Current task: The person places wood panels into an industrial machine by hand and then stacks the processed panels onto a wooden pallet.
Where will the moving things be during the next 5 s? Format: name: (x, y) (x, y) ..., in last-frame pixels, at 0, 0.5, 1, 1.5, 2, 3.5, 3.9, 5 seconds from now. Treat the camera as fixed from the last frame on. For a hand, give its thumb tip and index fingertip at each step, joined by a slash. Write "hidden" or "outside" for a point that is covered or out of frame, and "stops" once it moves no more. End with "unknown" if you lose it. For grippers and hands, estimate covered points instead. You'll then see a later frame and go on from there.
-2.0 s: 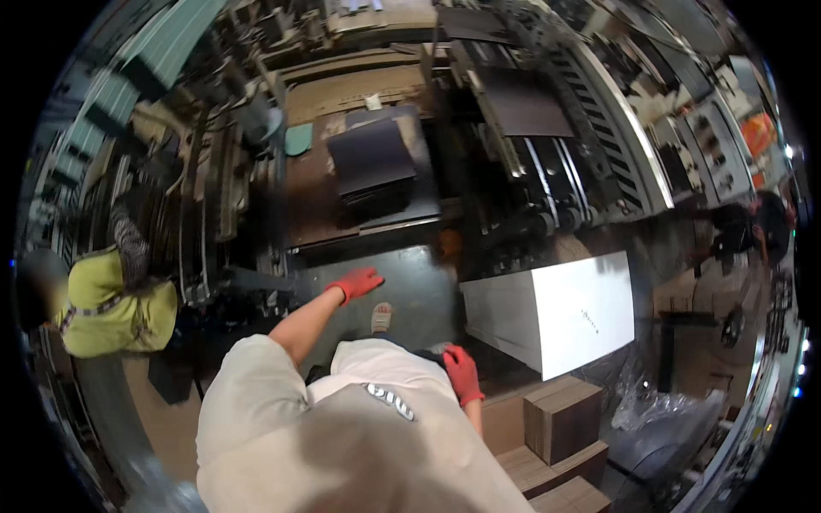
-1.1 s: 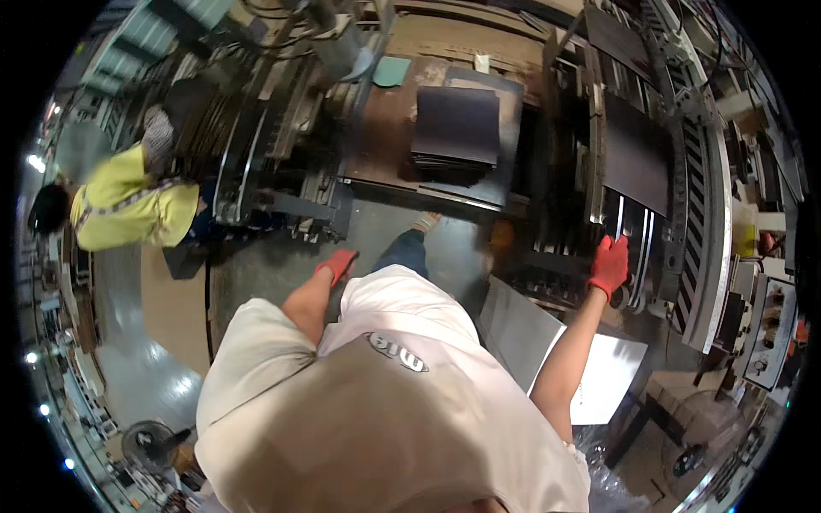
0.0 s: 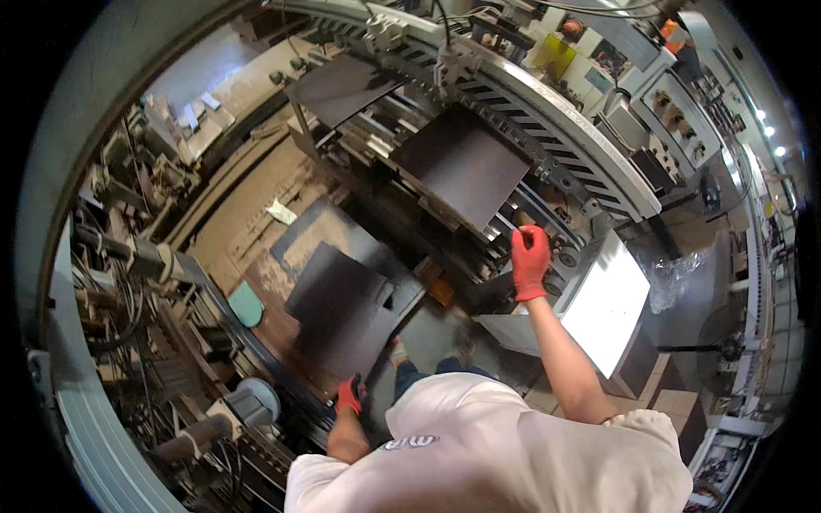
dark brown wood panel: (462, 165) (468, 163) (584, 286) (611, 328) (605, 318) (606, 293) stops
dark brown wood panel: (344, 323) (333, 298) (458, 225) (457, 160) (460, 164) (471, 166) (462, 161) (619, 341)
dark brown wood panel: (314, 272) (314, 272) (314, 272) (314, 272) (314, 272) (361, 303) (349, 300) (449, 166)
left hand: (354, 374)/(356, 374) (320, 334)/(315, 339) (420, 286)/(405, 258) (433, 186)/(422, 185) (439, 184)/(425, 185) (374, 335)/(373, 338) (341, 335)/(331, 338) (428, 180)/(415, 178)
right hand: (515, 231)/(523, 228) (482, 201)/(487, 200) (598, 351)/(598, 339) (592, 396)/(605, 386) (606, 367)/(607, 364) (486, 204)/(483, 202) (484, 202)/(479, 198) (591, 424)/(607, 401)

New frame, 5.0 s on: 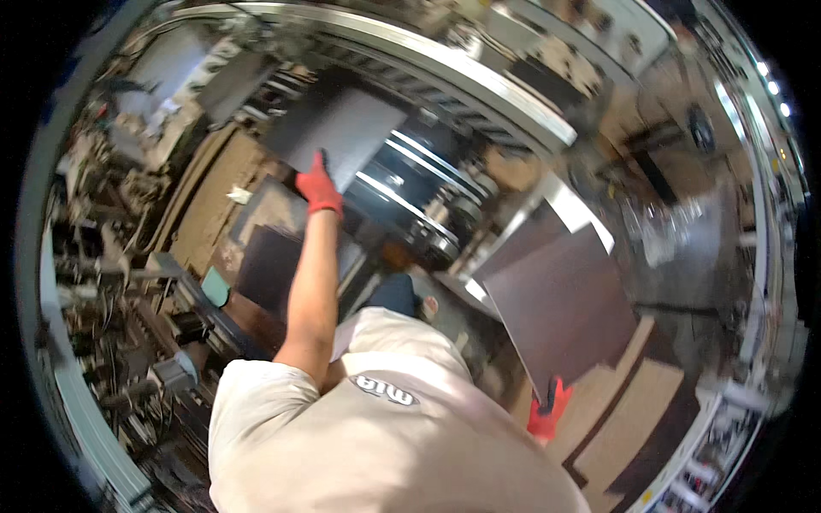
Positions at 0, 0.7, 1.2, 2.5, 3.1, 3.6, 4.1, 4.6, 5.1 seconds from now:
dark brown wood panel: (561, 308) (539, 265) (539, 265) (539, 265) (539, 265) hidden hidden hidden hidden
dark brown wood panel: (336, 132) (334, 132) (334, 132) (402, 195) (562, 289) (542, 279) (493, 254) stops
dark brown wood panel: (267, 269) (267, 269) (284, 271) (307, 179) (332, 124) stops
dark brown wood panel: hidden hidden hidden (262, 271) (262, 271) (262, 271) (262, 271) (271, 274) (278, 278)
left hand: (314, 152)/(308, 151) (311, 239)/(311, 244) (298, 309)/(270, 302) (290, 214)/(290, 217) (312, 146)/(303, 150) (320, 158)/(314, 153) (331, 188)/(337, 180) (303, 310)/(275, 298) (291, 313)/(280, 314)
right hand: (532, 403)/(552, 378) (558, 317)/(563, 327) (372, 194)/(373, 200) (461, 279)/(468, 254) (539, 380)/(558, 362) (548, 343)/(553, 338) (504, 279)/(505, 283) (377, 166)/(383, 164) (388, 180)/(392, 160)

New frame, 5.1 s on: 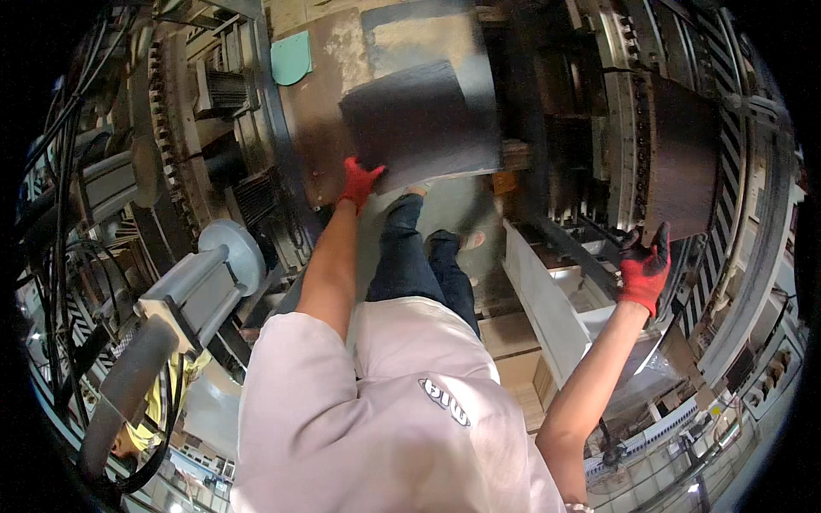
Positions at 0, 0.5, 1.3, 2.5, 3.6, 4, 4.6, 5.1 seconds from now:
dark brown wood panel: (681, 156) (670, 217) (611, 386) (633, 378) (633, 378) (633, 378) (633, 378) hidden
dark brown wood panel: (410, 126) (412, 143) (682, 160) (669, 156) (680, 168) (654, 289) (605, 392) (611, 377)
dark brown wood panel: hidden hidden (416, 122) (416, 122) (382, 159) (583, 134) (677, 152) (665, 147)
left hand: (383, 167)/(363, 152) (364, 174)/(357, 166) (653, 141)/(632, 127) (418, 193)/(386, 159) (347, 183)/(345, 181) (504, 149)/(495, 129) (646, 139)/(634, 116) (639, 125)/(629, 107)
right hand: (643, 235)/(655, 220) (616, 290)/(647, 280) (555, 420)/(562, 406) (631, 330)/(617, 326) (667, 232)/(660, 223) (597, 366)/(604, 354) (551, 429)/(558, 417) (567, 412)/(570, 403)

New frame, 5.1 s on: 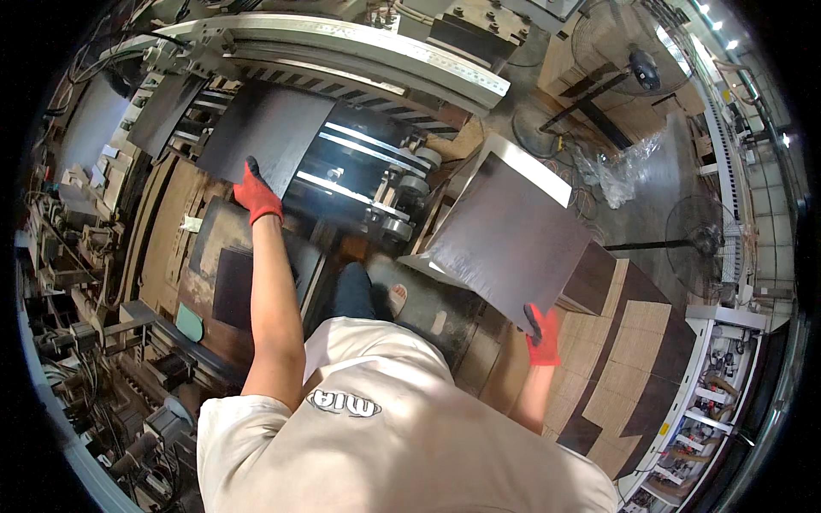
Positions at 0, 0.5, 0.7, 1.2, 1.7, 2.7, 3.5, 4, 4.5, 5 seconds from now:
dark brown wood panel: (509, 236) (471, 213) (471, 213) (471, 213) hidden hidden hidden hidden hidden hidden
dark brown wood panel: (266, 139) (262, 139) (262, 139) (262, 139) (274, 134) (489, 219) (496, 231) (503, 190) stops
dark brown wood panel: (235, 287) (235, 287) (235, 287) (244, 293) (260, 308) (267, 146) (260, 136) stops
left hand: (249, 160)/(245, 160) (270, 179)/(281, 176) (271, 206)/(278, 195) (281, 332)/(254, 328) (278, 353)/(277, 350) (254, 175)/(250, 178) (241, 159)/(239, 164) (324, 446)/(371, 425) outside (207, 510)/(227, 500)
right hand: (535, 306)/(537, 295) (488, 252)/(495, 248) (356, 208)/(351, 216) (326, 183)/(327, 156) (310, 187)/(307, 159) (531, 306)/(525, 293) (517, 303)/(521, 301) (432, 257)/(432, 205) (160, 369)/(95, 343) (146, 409)/(97, 395)

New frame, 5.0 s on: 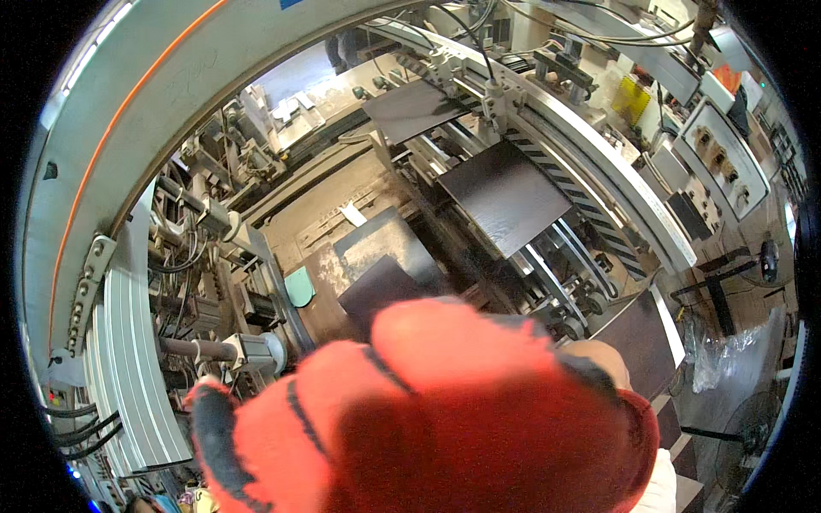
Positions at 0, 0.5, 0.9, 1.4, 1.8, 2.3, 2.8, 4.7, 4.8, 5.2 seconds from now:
dark brown wood panel: (504, 196) (504, 196) (504, 196) (504, 196) (504, 196) (504, 196) (498, 195) (643, 359) (640, 357) (609, 332)
dark brown wood panel: (378, 289) (378, 289) (378, 289) (378, 289) (378, 289) (388, 311) (397, 311) (498, 194) stops
left hand: (469, 472)/(471, 470) (425, 470)/(447, 463) (315, 453)/(411, 440) (279, 396)/(424, 331) (395, 338)/(394, 340) (385, 338)/(368, 355) (404, 355)/(402, 359) (477, 204)/(472, 212) (475, 205)/(471, 213) (434, 281)/(444, 287)
right hand: (443, 353)/(400, 303) (454, 344)/(433, 293) (519, 270)/(518, 259) (524, 239)/(515, 246) (529, 236)/(527, 235) (531, 260)/(534, 237) (532, 246)/(533, 238) (619, 419)/(621, 423) (618, 417)/(620, 425) (592, 391)/(599, 403)

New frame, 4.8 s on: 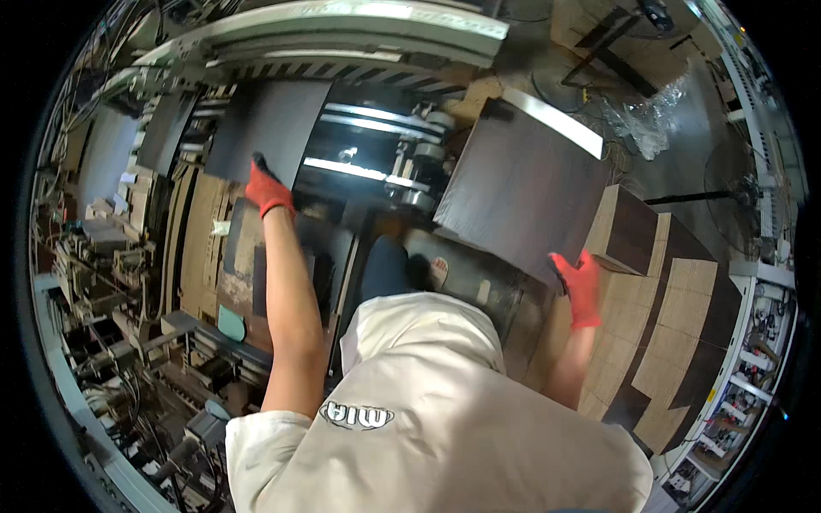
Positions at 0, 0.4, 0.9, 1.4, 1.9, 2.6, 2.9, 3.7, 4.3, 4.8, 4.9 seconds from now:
dark brown wood panel: (523, 192) (440, 196) (440, 196) (440, 196) (440, 196) hidden hidden hidden hidden hidden hidden
dark brown wood panel: (267, 132) (260, 136) (260, 136) (260, 136) (260, 136) (443, 190) (511, 213) (533, 187) hidden hidden hidden
dark brown wood panel: (260, 280) (260, 280) (296, 286) (304, 261) (296, 294) (276, 153) (264, 139) stops
dark brown wood panel: hidden hidden hidden (279, 288) (279, 288) (279, 288) (279, 288) (279, 288) (298, 275) (303, 286) (290, 284)
left hand: (256, 157)/(264, 164) (291, 240)/(304, 236) (313, 318)/(317, 328) (330, 284)/(338, 279) (313, 310)/(322, 311) (272, 205)/(269, 204) (265, 165)/(259, 168) (276, 227)/(282, 227) (309, 281)/(313, 310) (308, 297)/(315, 301) (302, 310)/(308, 314)
right hand: (556, 259)/(567, 263) (499, 251)/(517, 260) (311, 167)/(324, 147) (306, 141)/(319, 133) (314, 158)/(308, 134) (515, 276)/(520, 240) (561, 303)/(568, 273) (565, 238)/(583, 263) (301, 161)/(315, 150) (328, 145)/(331, 123) (324, 155)/(317, 126)

